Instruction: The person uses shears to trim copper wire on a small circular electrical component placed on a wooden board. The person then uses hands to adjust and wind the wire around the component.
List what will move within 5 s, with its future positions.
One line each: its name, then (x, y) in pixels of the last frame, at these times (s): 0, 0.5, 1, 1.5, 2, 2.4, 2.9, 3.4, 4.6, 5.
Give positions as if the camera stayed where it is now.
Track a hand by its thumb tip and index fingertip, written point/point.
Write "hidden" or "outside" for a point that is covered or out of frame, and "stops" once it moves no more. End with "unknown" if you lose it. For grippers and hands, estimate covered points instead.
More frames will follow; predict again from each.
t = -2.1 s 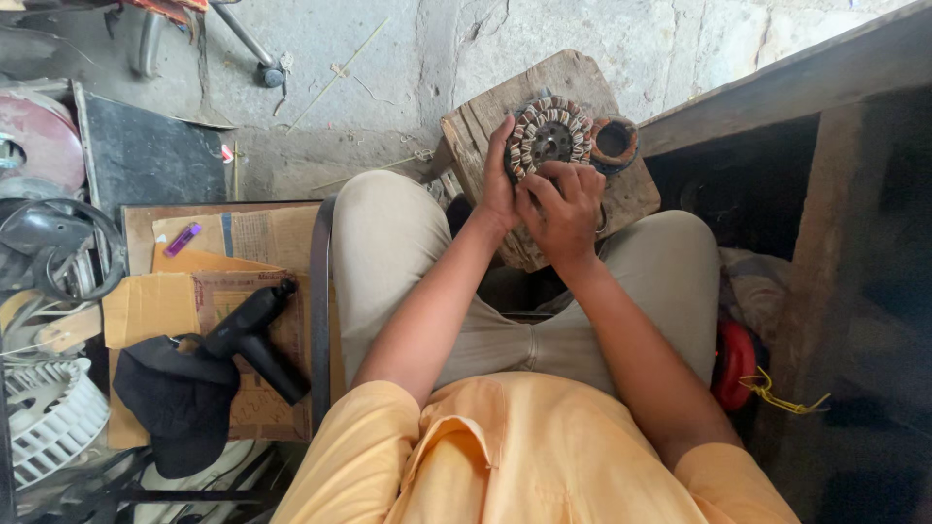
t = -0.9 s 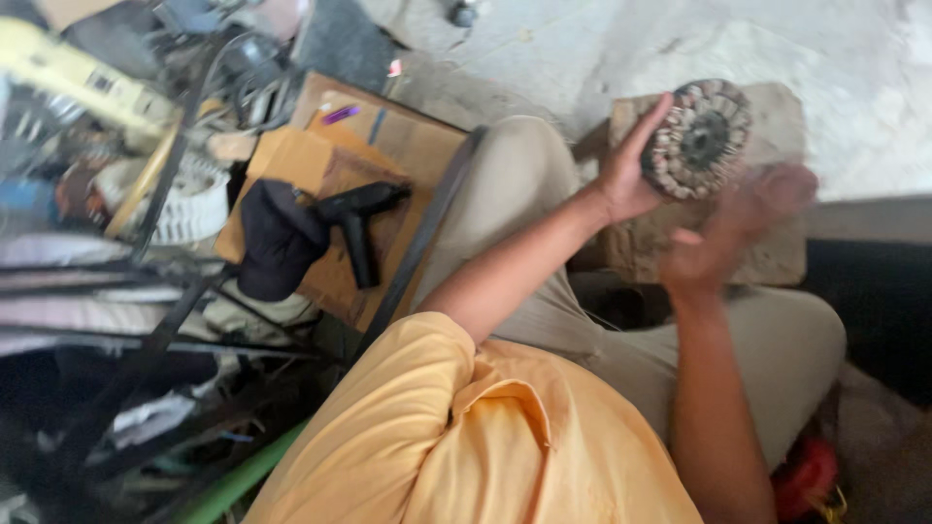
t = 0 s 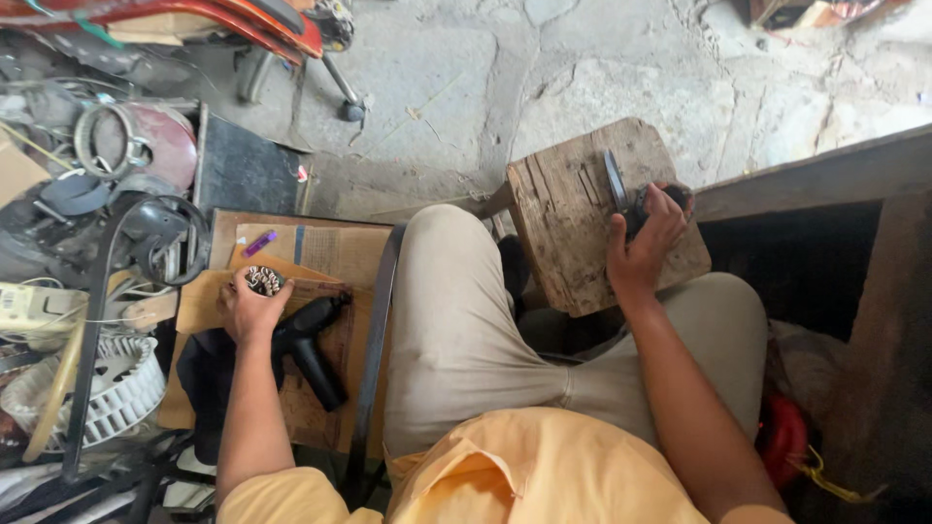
small blue-rimmed copper coil ring: (673, 201) (673, 201) (673, 201) (670, 211) (633, 206) (590, 208) (618, 227) (603, 242) (667, 243) (667, 243)
large metal shears: (623, 204) (623, 204) (623, 204) (623, 204) (623, 204) (624, 217) (703, 221) (659, 226) (628, 231) (626, 233)
left hand: (293, 284)/(245, 267) (295, 278)/(241, 268) (412, 244)/(390, 187) (620, 268)/(613, 226) (603, 191)/(605, 183) (618, 216)/(570, 182) (631, 245)/(612, 203) (587, 268)/(586, 209) (620, 199)/(634, 215) (632, 197)/(641, 206)
right hand: (614, 216)/(651, 189) (609, 209)/(643, 185) (756, 225)/(752, 216) (638, 227)/(720, 187) (665, 252)/(729, 192) (611, 246)/(638, 214) (714, 221)/(696, 205) (663, 223)/(644, 222) (669, 250)/(597, 257) (636, 270)/(618, 259)

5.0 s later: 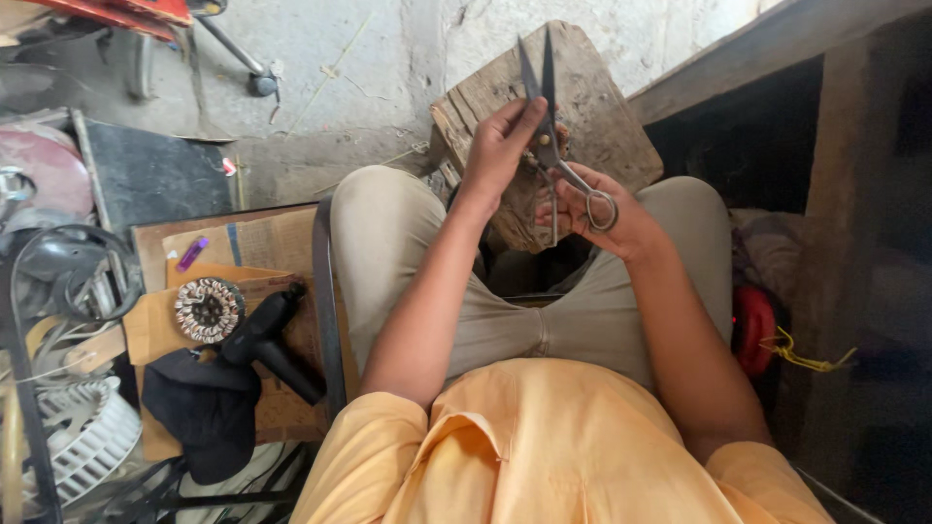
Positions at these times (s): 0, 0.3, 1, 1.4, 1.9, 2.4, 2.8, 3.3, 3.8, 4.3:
small blue-rimmed copper coil ring: (550, 138) (550, 138) (523, 132) (543, 127) (548, 130) (547, 126) (555, 118) (561, 113) (562, 113) (563, 103)
large metal shears: (549, 146) (550, 148) (580, 229) (558, 225) (559, 221) (589, 209) (566, 215) (552, 218) (538, 217) (540, 217)
left hand: (539, 105)/(555, 112) (537, 102)/(555, 106) (525, 135)/(528, 127) (529, 135)/(525, 127) (523, 145)/(519, 135) (531, 163)/(523, 148) (530, 153)/(527, 149) (516, 143)/(511, 130) (508, 130)/(505, 129) (504, 133)/(500, 131)
right hand: (566, 183)/(548, 176) (599, 185)/(537, 176) (645, 255)/(568, 274) (607, 243)/(550, 266) (610, 237)/(553, 262) (630, 231)/(573, 245) (596, 241)/(555, 255) (586, 241)/(547, 263) (577, 228)/(530, 258) (587, 231)/(534, 260)

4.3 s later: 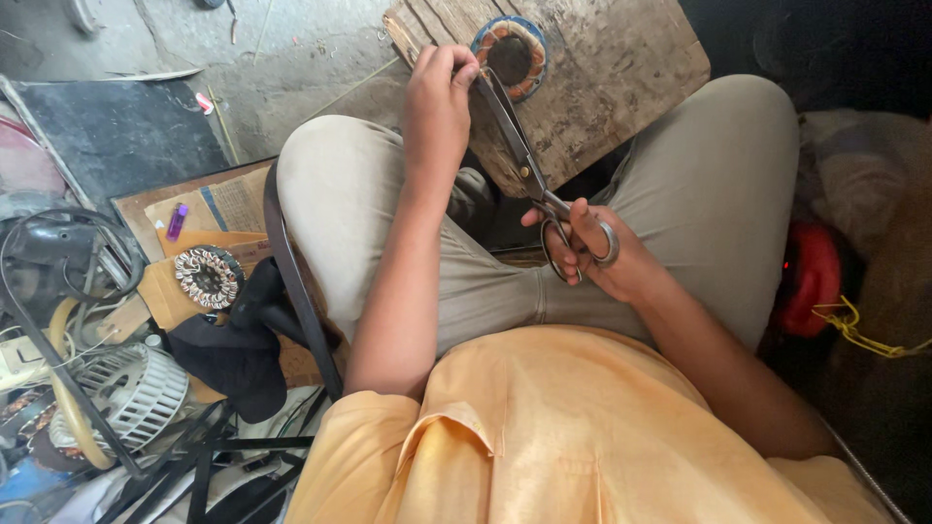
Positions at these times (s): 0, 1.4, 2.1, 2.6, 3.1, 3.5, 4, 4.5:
small blue-rimmed copper coil ring: (508, 60) (505, 55) (509, 56) (537, 69) (544, 75) (541, 73) (545, 75) (550, 70)
large metal shears: (530, 175) (517, 162) (528, 159) (573, 144) (560, 155) (557, 162) (572, 168) (562, 160)
left hand: (473, 64)/(468, 62) (465, 63)/(467, 59) (469, 66)/(468, 63) (497, 68)/(492, 63) (506, 68)/(503, 64) (499, 58)/(501, 57) (500, 59)/(507, 56) (517, 80)/(516, 55)
right hand: (584, 199)/(527, 227) (569, 191)/(512, 220) (586, 175)/(532, 219) (637, 129)/(591, 201) (601, 171)/(565, 222) (600, 185)/(571, 225) (566, 220)/(593, 225) (569, 204)/(573, 231)

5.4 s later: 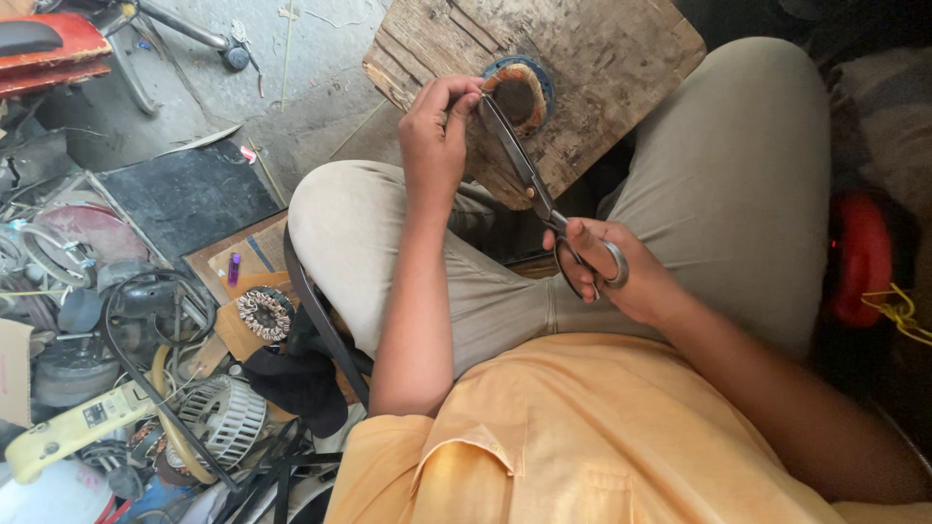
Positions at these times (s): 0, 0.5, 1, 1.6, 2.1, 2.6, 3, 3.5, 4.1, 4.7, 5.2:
small blue-rimmed copper coil ring: (515, 96) (514, 98) (510, 91) (507, 88) (506, 89) (498, 73) (512, 88) (508, 87) (508, 88) stops
right hand: (574, 219)/(547, 251) (555, 221)/(548, 253) (549, 227)/(535, 250) (532, 230)/(529, 252) (531, 233)/(545, 255) (529, 237)/(577, 227) (561, 213)/(541, 239) (574, 220)/(548, 252) (585, 208)/(553, 249) (572, 192)/(567, 237) (529, 237)/(539, 248)

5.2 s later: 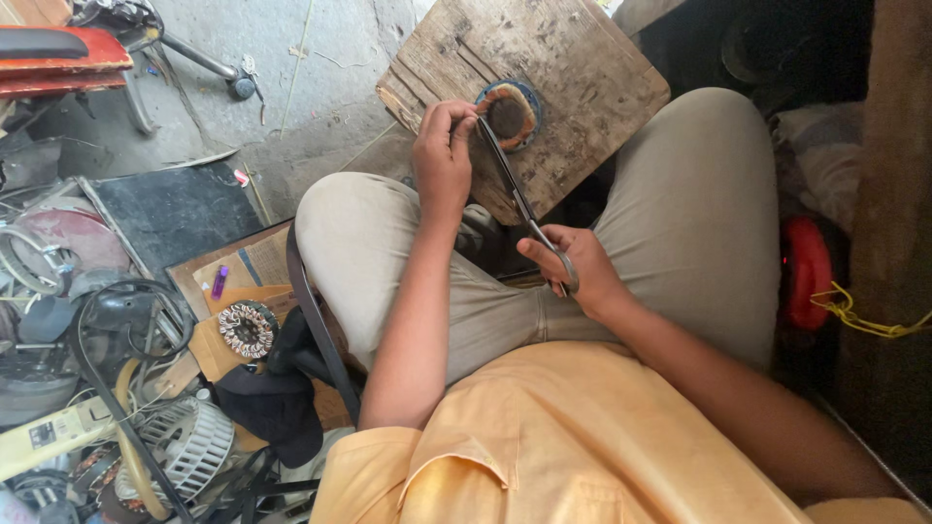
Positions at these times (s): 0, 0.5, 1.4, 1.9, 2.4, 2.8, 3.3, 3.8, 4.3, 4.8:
small blue-rimmed copper coil ring: (507, 115) (503, 92) (506, 96) (507, 99) (499, 78) (499, 82) (495, 86) (490, 70) stops
large metal shears: (520, 199) (545, 186) (510, 189) (514, 191) (537, 179) (526, 179) (520, 182) (537, 172) (523, 171) (519, 174)
left hand: (470, 115)/(467, 114) (466, 112)/(463, 115) (470, 101)/(465, 103) (472, 103)/(467, 106) (471, 101)/(462, 104) (467, 96)/(459, 100) (464, 93)/(456, 99) (465, 94)/(457, 102) (461, 93)/(454, 98) (455, 90)/(454, 95)
right hand: (522, 244)/(530, 257) (532, 239)/(579, 230) (526, 222)/(502, 235) (514, 238)/(524, 254) (524, 234)/(568, 221) (528, 240)/(529, 224) (520, 237)/(531, 238) (527, 224)/(566, 211) (533, 222)/(532, 219) (525, 225)/(531, 231)

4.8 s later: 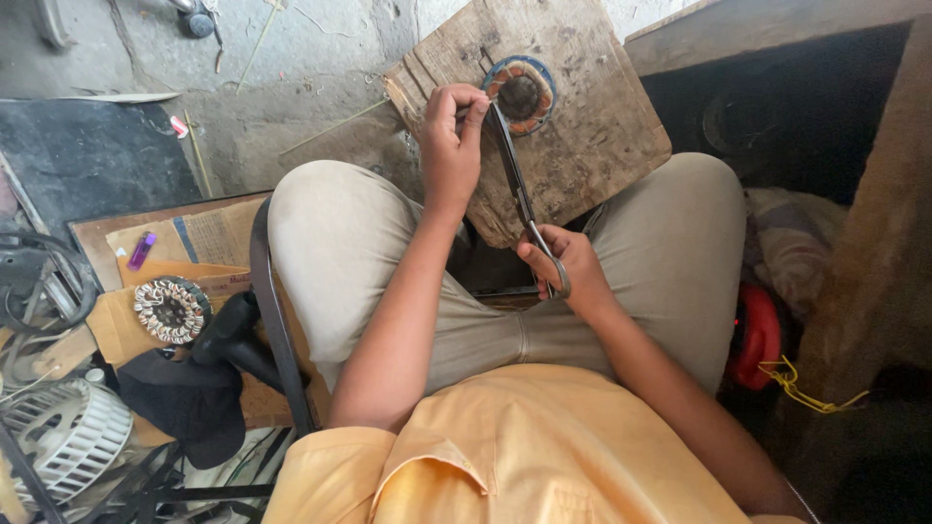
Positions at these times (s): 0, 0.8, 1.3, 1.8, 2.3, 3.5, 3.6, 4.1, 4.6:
small blue-rimmed copper coil ring: (518, 95) (511, 121) (499, 147) (503, 157) (506, 147) (522, 146) stops
large metal shears: (520, 195) (525, 228) (518, 244) (513, 246) (512, 246) (536, 244) stops
left hand: (483, 100)/(478, 105) (473, 87)/(495, 73) (445, 103)/(501, 112) (422, 113)/(500, 89) (408, 123)/(489, 94) (500, 161)/(490, 143) (497, 158)/(486, 148) (489, 152)/(486, 149) (486, 151)/(483, 149)
right hand: (518, 246)/(519, 252) (551, 264)/(521, 275) (579, 266)/(520, 295) (539, 285)/(516, 296) (487, 302)/(524, 284) (580, 275)/(536, 297) (580, 280)/(535, 299) (528, 293)/(537, 296) (517, 292)/(535, 298)

